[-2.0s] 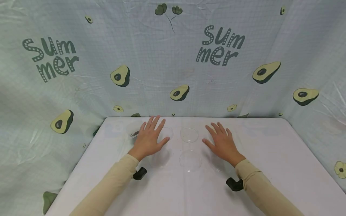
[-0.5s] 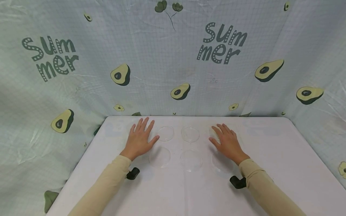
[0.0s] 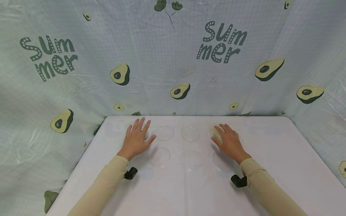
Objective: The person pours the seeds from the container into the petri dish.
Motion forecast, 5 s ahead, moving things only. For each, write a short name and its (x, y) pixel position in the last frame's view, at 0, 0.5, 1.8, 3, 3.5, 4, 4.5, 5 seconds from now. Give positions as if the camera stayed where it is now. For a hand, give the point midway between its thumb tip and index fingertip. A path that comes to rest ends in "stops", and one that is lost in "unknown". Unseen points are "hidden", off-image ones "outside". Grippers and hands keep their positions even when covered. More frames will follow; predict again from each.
right hand: (211, 133) (212, 133) (201, 132) (188, 131) (183, 130) (178, 131) (174, 130) (172, 130)

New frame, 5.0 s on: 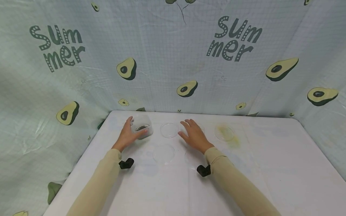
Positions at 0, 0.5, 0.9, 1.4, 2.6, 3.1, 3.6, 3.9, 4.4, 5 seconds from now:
clear plastic seed container: (142, 127) (142, 127) (142, 127) (142, 127) (142, 127) (142, 126) (143, 125) (144, 124) (147, 123) (149, 122)
right hand: (178, 127) (175, 128) (173, 128) (170, 129) stops

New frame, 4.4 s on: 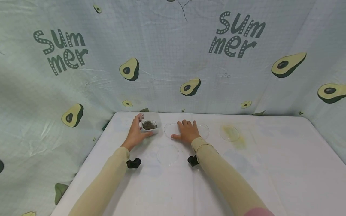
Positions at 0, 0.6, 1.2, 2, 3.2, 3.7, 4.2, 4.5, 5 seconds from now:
clear plastic seed container: (150, 123) (152, 122) (155, 121) (159, 121) (163, 121) (165, 121) (166, 120) stops
left hand: (145, 123) (148, 121) (150, 121) (155, 120) (159, 119) (160, 119) (162, 119) stops

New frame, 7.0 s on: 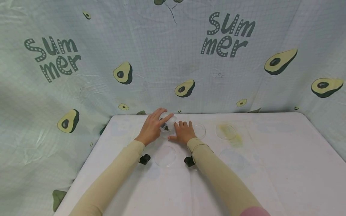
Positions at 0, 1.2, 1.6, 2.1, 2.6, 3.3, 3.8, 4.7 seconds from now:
clear plastic seed container: (167, 122) hidden (168, 121) (167, 121) (166, 121) (163, 121) (158, 121) (153, 124)

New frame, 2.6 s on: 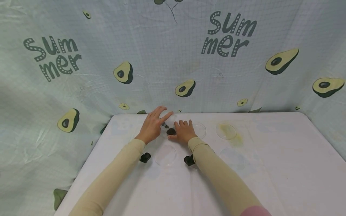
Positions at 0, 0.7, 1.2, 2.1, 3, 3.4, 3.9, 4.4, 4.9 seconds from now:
clear plastic seed container: (167, 121) (163, 121) (159, 121) (154, 123) (148, 127) (147, 129) stops
left hand: (164, 118) (157, 119) (153, 121) (149, 122) (144, 126) (143, 128) (141, 129) (143, 127) (145, 126)
right hand: (170, 131) (169, 129) (168, 130) (165, 135) (161, 143) (160, 149) (160, 155) stops

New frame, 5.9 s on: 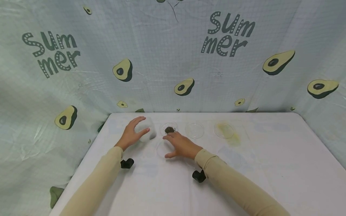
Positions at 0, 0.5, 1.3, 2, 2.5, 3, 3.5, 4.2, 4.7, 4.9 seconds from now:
clear petri dish lid: (167, 148) (169, 143) (170, 139) (170, 137) (170, 135) (169, 133) stops
right hand: (162, 148) (164, 142) (164, 139) (165, 137) (165, 135) stops

